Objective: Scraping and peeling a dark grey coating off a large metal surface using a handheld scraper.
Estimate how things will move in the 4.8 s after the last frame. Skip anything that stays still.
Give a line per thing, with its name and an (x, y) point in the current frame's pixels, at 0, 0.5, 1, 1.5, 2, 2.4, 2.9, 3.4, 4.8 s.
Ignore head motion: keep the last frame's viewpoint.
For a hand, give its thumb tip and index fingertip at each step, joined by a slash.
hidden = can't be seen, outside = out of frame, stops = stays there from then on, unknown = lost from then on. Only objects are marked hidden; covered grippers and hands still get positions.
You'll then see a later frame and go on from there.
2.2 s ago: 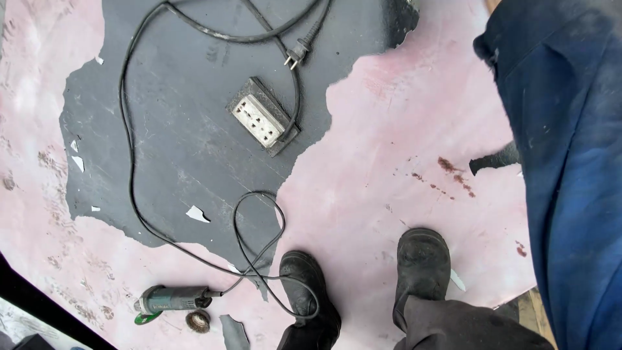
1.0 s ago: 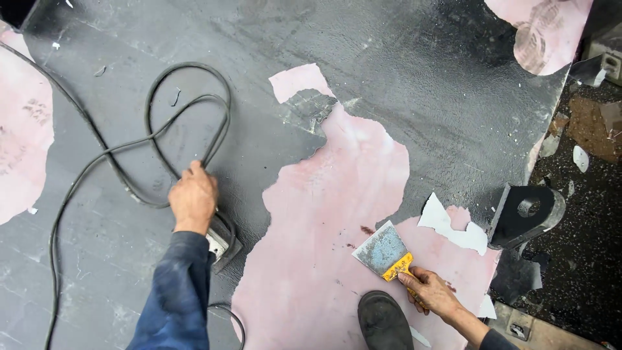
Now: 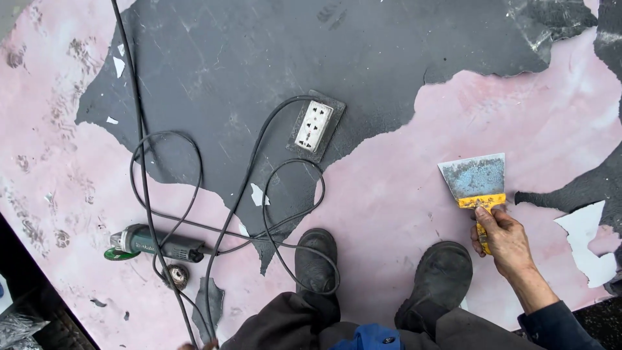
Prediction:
yellow-handled scraper: (480, 198) (464, 211) (450, 202) (404, 154) (395, 143) (387, 135) (388, 120) (387, 143) (346, 51)
power socket box: (316, 125) (312, 124) (210, 272) stops
large peeled coating sheet: hidden hidden hidden hidden hidden hidden (389, 102) (380, 117) (395, 72)
left hand: (196, 325)/(180, 319) (319, 153)/(291, 123) (233, 279)/(190, 280) (337, 241)/(328, 225) (335, 227)/(330, 220) stops
right hand: (479, 210)/(474, 216) (465, 223)/(460, 230) (458, 214)/(451, 221) (405, 160)/(404, 168) (395, 153)/(394, 163) (387, 140)/(383, 150) (386, 129)/(387, 142) (388, 126)/(385, 137) (356, 58)/(352, 65)

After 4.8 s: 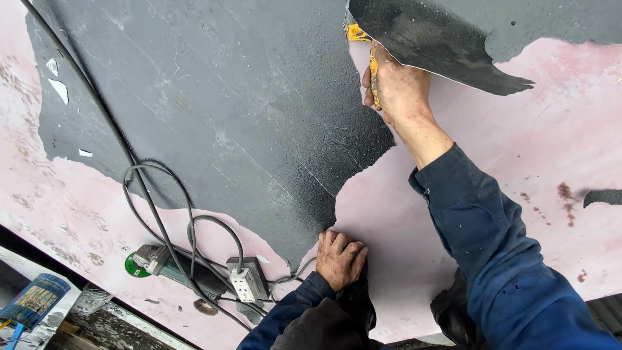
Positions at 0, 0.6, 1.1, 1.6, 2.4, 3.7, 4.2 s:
yellow-handled scraper: (360, 35) (372, 11) hidden hidden (420, 164) (365, 183) (302, 173)
large peeled coating sheet: (432, 41) (529, 37) (541, 46) (554, 55) (554, 55) (554, 55) hidden
large peeled coating sheet: hidden hidden hidden hidden (305, 117) (316, 134) (244, 149)
left hand: (365, 251)/(361, 246) (366, 253)/(362, 249) (364, 255)/(359, 249) (363, 254)/(355, 250) (366, 257)/(356, 250) (317, 169)/(307, 169) (235, 181)/(228, 195)
right hand: (376, 46)/(371, 54) outside/(375, 25) unknown

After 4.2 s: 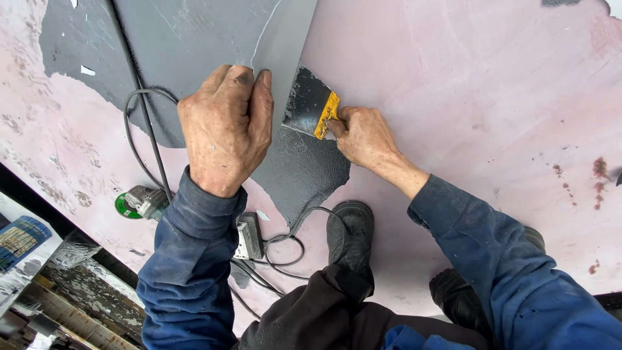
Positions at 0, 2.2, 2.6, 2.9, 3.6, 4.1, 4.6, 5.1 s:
yellow-handled scraper: (325, 114) (382, 169) (363, 184) (296, 169) (338, 194) (361, 178) (314, 189) (323, 276)
black power cable: (160, 165) (160, 165) (160, 165) (160, 165) (160, 165) (160, 165) (240, 303) (248, 299)
large peeled coating sheet: (280, 44) outside outside outside outside outside hidden hidden
left hand: (266, 76)/(254, 94) outside (352, 195)/(319, 187) (295, 179)/(280, 172) (315, 242)/(307, 244) (300, 243)/(294, 244) (264, 304)/(262, 305) (306, 270)/(318, 269)
right hand: (330, 125)/(338, 130) (396, 179)/(408, 171) (365, 191)/(375, 194) (305, 187)/(317, 186) (344, 204)/(357, 205) (366, 186)/(374, 183) (327, 200)/(329, 189) (322, 285)/(321, 287)

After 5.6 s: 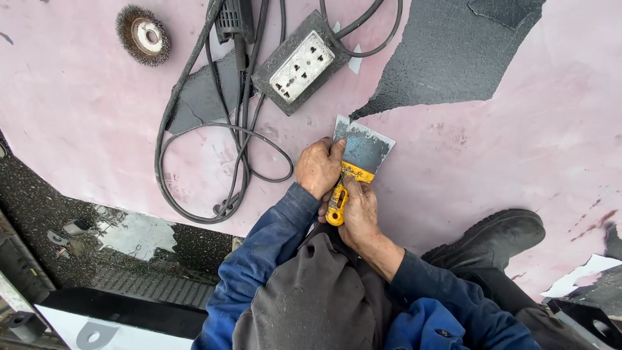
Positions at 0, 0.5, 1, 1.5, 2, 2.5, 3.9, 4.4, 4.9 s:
yellow-handled scraper: (356, 170) (402, 145) (390, 159) (399, 142) (402, 126) (410, 110) (413, 120) (465, 161) (454, 159)
peeled grey coating piece: (447, 53) (447, 53) (447, 53) (447, 53) (447, 53) (447, 53) (499, 63) (513, 24) (515, 29)
left hand: (342, 141)/(335, 151) (388, 108)/(381, 120) (373, 127)/(365, 133) (383, 108)/(378, 118) (384, 91)/(379, 91) (396, 66)/(391, 68) (461, 41)/outside (467, 14)/(493, 8) (454, 29)/(491, 22)
right hand: (349, 175)/(335, 182) (400, 148)/(386, 152) (386, 168)/(373, 172) (391, 151)/(382, 152) (395, 134)/(382, 140) (405, 113)/(393, 118) (440, 81)/(421, 83) (465, 169)/(451, 165) (454, 168)/(441, 166)

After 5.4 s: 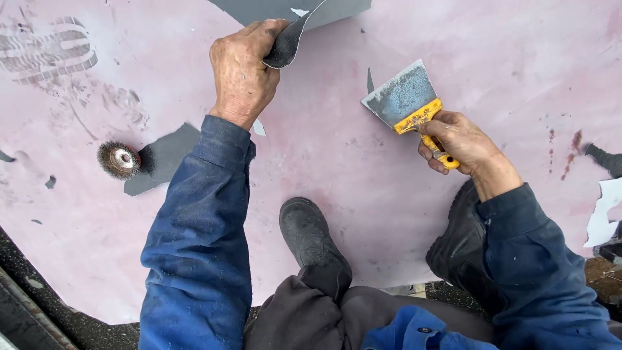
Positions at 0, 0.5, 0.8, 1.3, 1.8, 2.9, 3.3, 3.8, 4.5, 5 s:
yellow-handled scraper: (416, 114) (308, 26) outside outside (395, 13) outside outside outside outside outside
peeled grey coating piece: (306, 21) outside outside (191, 196) stops
left hand: (275, 50)/(287, 33) outside outside (245, 220)/(280, 220) (288, 204)/(310, 219) outside/(305, 34) outside/(320, 32) outside outside outside
right hand: (419, 123)/(413, 127) (311, 39)/(311, 48) outside/(238, 6) outside/(418, 10) (392, 16)/(398, 27) outside outside outside outside outside

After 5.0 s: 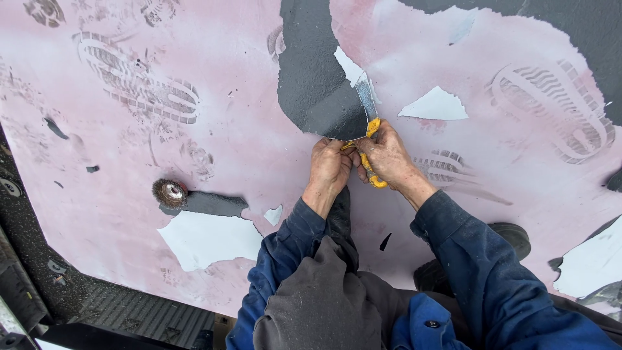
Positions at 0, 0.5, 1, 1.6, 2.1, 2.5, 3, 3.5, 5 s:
yellow-handled scraper: (367, 132) (367, 116) (352, 103) (336, 88) (331, 78) (324, 70) (326, 146) (316, 143) (315, 90)
peeled grey coating strip: (319, 83) (319, 83) (311, 79) (294, 84) (289, 83) (290, 92) (59, 87) (91, 84) (91, 84)
left hand: (344, 135)/(350, 134) (345, 135)/(347, 136) (333, 115)/(341, 123) (323, 100)/(331, 104) (313, 95)/(327, 102) (293, 99)/(287, 93) (228, 142)/(256, 153) (297, 134)/(309, 141) (289, 69)/(294, 77)
right hand: (359, 138)/(361, 131) (349, 126)/(355, 119) (342, 110)/(345, 104) (333, 93)/(337, 90) (326, 89)/(330, 83) (322, 75)/(327, 69) (323, 151)/(329, 144) (308, 150)/(304, 150) (303, 90)/(302, 92)

